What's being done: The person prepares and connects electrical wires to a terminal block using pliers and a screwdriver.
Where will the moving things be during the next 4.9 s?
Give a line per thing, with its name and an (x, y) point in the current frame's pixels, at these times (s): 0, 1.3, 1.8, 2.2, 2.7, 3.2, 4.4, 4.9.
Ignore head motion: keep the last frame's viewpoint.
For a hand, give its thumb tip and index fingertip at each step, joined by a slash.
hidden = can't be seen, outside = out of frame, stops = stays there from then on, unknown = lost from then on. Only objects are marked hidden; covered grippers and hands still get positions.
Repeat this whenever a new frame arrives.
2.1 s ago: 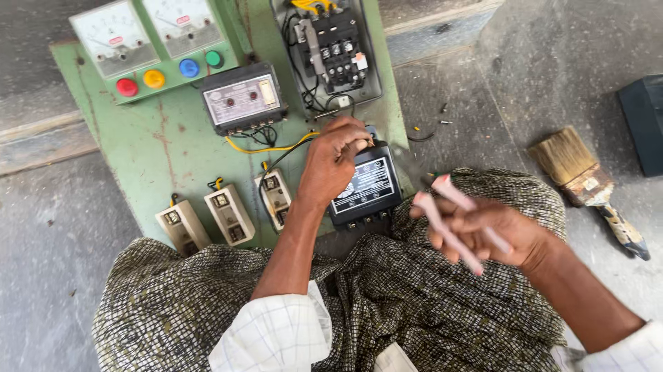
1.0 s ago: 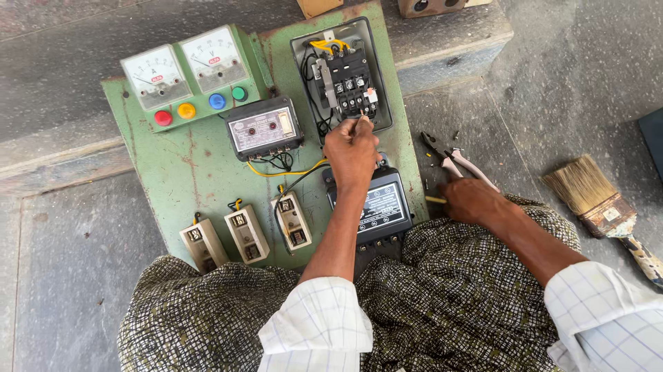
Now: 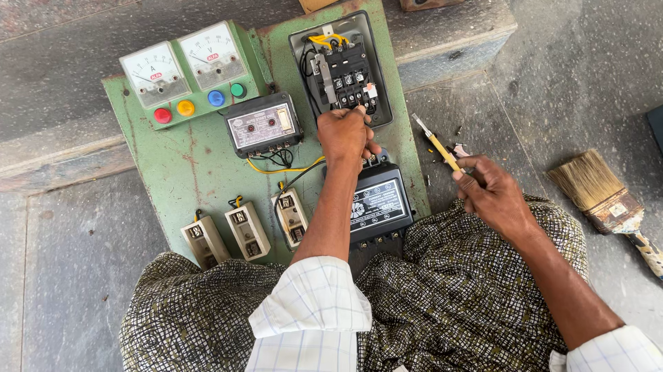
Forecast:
green-handled screwdriver: (452, 161) (444, 102) (421, 94) (409, 87) (383, 73) (367, 76) (370, 59) (382, 69)
left hand: (361, 107)/(366, 122) (366, 108)/(374, 109) (365, 112)/(374, 113) (365, 108)/(373, 112) stops
right hand: (456, 178)/(453, 168) (468, 103)/(476, 95) (434, 104)/(438, 88) (430, 97)/(425, 76) (386, 63)/(407, 30) (372, 74)/(385, 41) (377, 52)/(381, 25) (375, 56)/(389, 33)

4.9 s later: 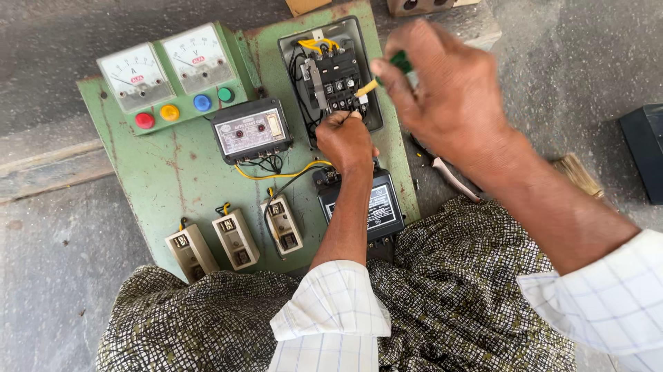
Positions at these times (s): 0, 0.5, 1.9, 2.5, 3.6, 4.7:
short black wire: (348, 115) (350, 113) (346, 115) (345, 131) stops
left hand: (355, 111)/(361, 113) (354, 114)/(359, 116) (355, 116)/(360, 115) (401, 67)/(385, 56) (419, 78)/(409, 72) (398, 57)/(387, 68)
right hand: (374, 63)/(389, 40) (382, 68)/(403, 36) (358, 78)/(370, 35) (363, 73)/(360, 45) (350, 70)/(352, 34) (367, 47)/(366, 18)

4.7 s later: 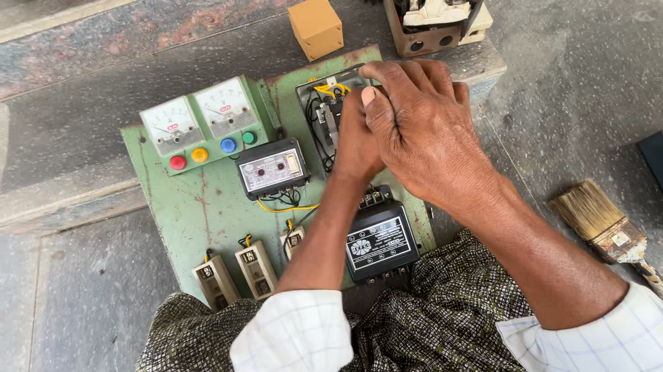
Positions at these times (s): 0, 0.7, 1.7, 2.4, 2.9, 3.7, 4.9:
green-handled screwdriver: hidden hidden (416, 145) (461, 195) (461, 195) (461, 195) hidden
short black wire: (354, 169) (354, 169) (354, 169) (363, 156) (366, 158) (365, 154) (361, 152)
left hand: (402, 102)/(393, 111) (399, 95)/(399, 109) (355, 191)/(351, 166) (355, 204)/(347, 163) (360, 200)/(350, 172) (367, 199)/(349, 169) (308, 229)/(303, 227)
right hand: (371, 102)/(370, 75) (373, 97)/(373, 73) (396, 144)/(394, 136) (377, 157)/(384, 159) (372, 160)/(381, 162) (367, 159)/(392, 145) (361, 209)/(352, 197)

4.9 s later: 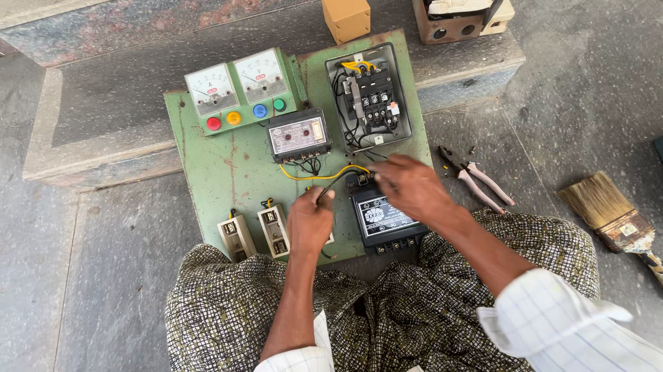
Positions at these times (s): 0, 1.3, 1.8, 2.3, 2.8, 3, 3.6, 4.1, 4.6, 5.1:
yellow wire: (323, 177) (355, 157) (380, 191) (378, 184) (367, 186) (369, 186) (378, 157) (362, 126) (369, 126) (394, 136)
left hand: (329, 196)/(324, 195) (359, 173)/(366, 167) (364, 171)/(365, 160) (358, 161)/(365, 144) (366, 150)/(364, 149) (366, 150)/(363, 147) (357, 136)/(357, 124) (323, 104)/(327, 91) (347, 107)/(351, 94) (423, 187)/(427, 175)
right hand: (380, 178)/(372, 166) (371, 176)/(363, 164) (400, 163)/(391, 166) (385, 156)/(388, 160) (381, 157)/(384, 160) (380, 157)/(381, 156) (363, 182)/(386, 157) (369, 164)/(384, 162) (373, 155)/(384, 161) (414, 143)/(407, 135)

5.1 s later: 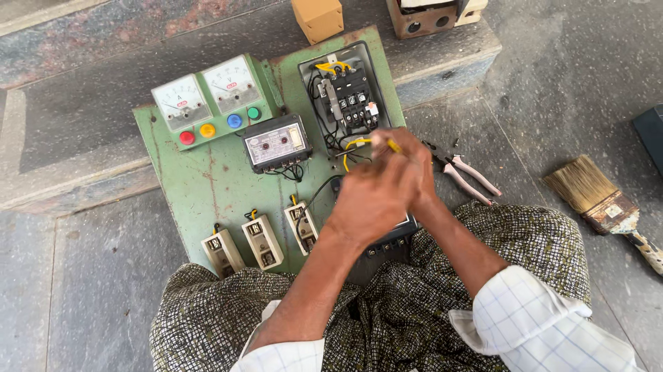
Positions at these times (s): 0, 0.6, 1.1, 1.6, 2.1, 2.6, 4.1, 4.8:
pink-handled pliers: (454, 165) (448, 155) (448, 162) (435, 167) (408, 175) (422, 164) (409, 155) (411, 183)
yellow wire: (363, 141) (382, 152) (347, 149) (346, 144) (346, 147) (368, 143) (382, 128) (355, 137)
left hand: (400, 188)/(403, 176) (371, 164)/(378, 150) (380, 160)/(375, 164) (373, 149)/(375, 145) (375, 155)/(379, 152) (337, 163)/(341, 133) (379, 147)/(376, 124) (382, 158)/(383, 152)
right hand: (388, 143)/(381, 134) (438, 158)/(445, 140) (453, 176)/(467, 170) (432, 206)/(448, 159) (418, 205)/(411, 160) (418, 189)/(420, 172) (409, 176)/(414, 155) (404, 201)/(414, 186)

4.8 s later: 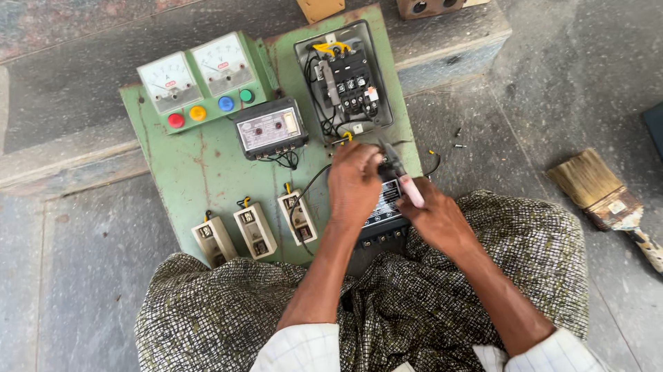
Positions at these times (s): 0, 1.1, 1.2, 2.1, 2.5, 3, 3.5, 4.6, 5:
pink-handled pliers: (406, 183) (426, 194) (424, 190) (394, 197) (396, 192) (402, 181) (398, 194) (398, 199) (391, 185)
left hand: (376, 158)/(377, 152) (374, 155)/(375, 149) (373, 155)/(375, 148) (369, 181)/(370, 163) (365, 163)/(366, 161) (368, 164)/(371, 164) (367, 165)/(365, 164) (373, 166)/(372, 166) (364, 151)/(373, 160)
right hand: (398, 202)/(409, 186) (418, 220)/(418, 196) (411, 217)/(422, 180) (392, 230)/(388, 207) (396, 220)/(400, 191) (415, 194)/(409, 160) (393, 227)/(393, 208) (389, 174)/(382, 182) (350, 141)/(359, 130)

